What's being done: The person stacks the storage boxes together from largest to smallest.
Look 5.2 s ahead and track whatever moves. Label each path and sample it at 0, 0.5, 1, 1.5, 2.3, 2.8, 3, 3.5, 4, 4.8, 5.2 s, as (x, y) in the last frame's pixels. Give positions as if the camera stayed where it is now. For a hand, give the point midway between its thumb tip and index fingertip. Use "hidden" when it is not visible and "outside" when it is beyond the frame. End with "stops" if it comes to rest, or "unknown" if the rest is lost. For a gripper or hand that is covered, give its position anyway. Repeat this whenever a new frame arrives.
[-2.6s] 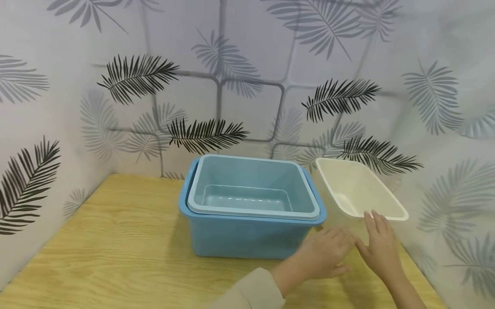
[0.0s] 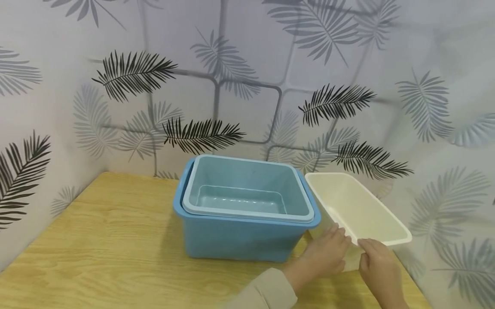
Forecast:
white plastic storage box: (355, 217) (355, 218) (356, 218) (356, 218) (358, 221) (359, 222) (359, 221) (358, 224) (361, 226) stops
right hand: (355, 240) (348, 238) (353, 239) (347, 236) (362, 243) (368, 246) (358, 238) (365, 242) (375, 245) (384, 245) (388, 243)

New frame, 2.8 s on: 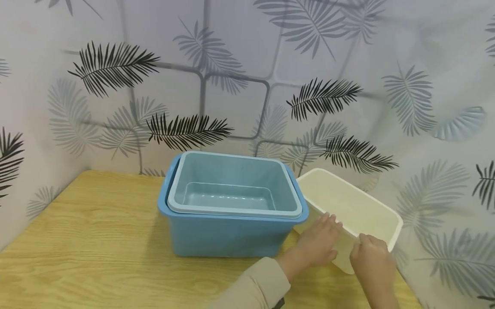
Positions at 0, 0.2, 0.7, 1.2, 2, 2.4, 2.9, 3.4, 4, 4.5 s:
white plastic storage box: (346, 216) (346, 216) (346, 218) (348, 220) (349, 222) (350, 223) (351, 223) (351, 227) (359, 232) (371, 231)
left hand: (333, 231) (326, 227) (326, 230) (331, 233) (327, 235) (329, 235) (318, 226) (316, 230) (321, 231) (328, 226)
right hand: (355, 239) (345, 233) (352, 236) (362, 238) (370, 238) (374, 237) (371, 239) (379, 245) (391, 248) (406, 245)

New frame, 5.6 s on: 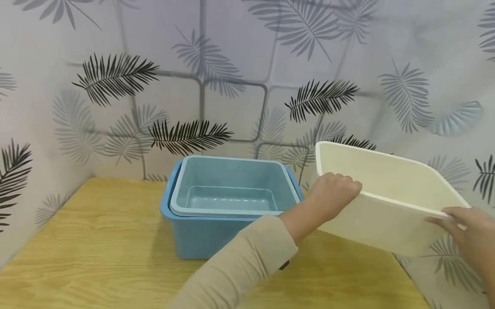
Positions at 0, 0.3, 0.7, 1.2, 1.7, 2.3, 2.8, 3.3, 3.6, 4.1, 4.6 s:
white plastic storage box: (387, 196) (392, 190) (388, 183) (376, 174) (348, 172) (322, 167) (300, 164) (277, 161) (263, 160) (255, 160) (247, 161)
left hand: (339, 188) (341, 181) (337, 175) (323, 167) (300, 165) (282, 164) (261, 161) (237, 156) (228, 157) (219, 159) (213, 162)
right hand: (424, 213) (429, 206) (426, 200) (413, 191) (384, 186) (364, 179) (339, 171) (318, 167) (306, 166) (299, 166) (291, 168)

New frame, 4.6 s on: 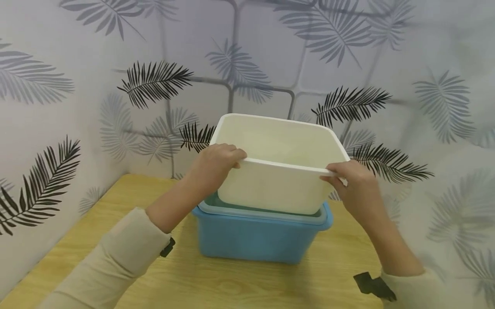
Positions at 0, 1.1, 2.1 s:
white plastic storage box: (276, 163) (268, 178) (263, 183)
left hand: (243, 162) (237, 183) (234, 194)
right hand: (320, 172) (305, 193) (299, 203)

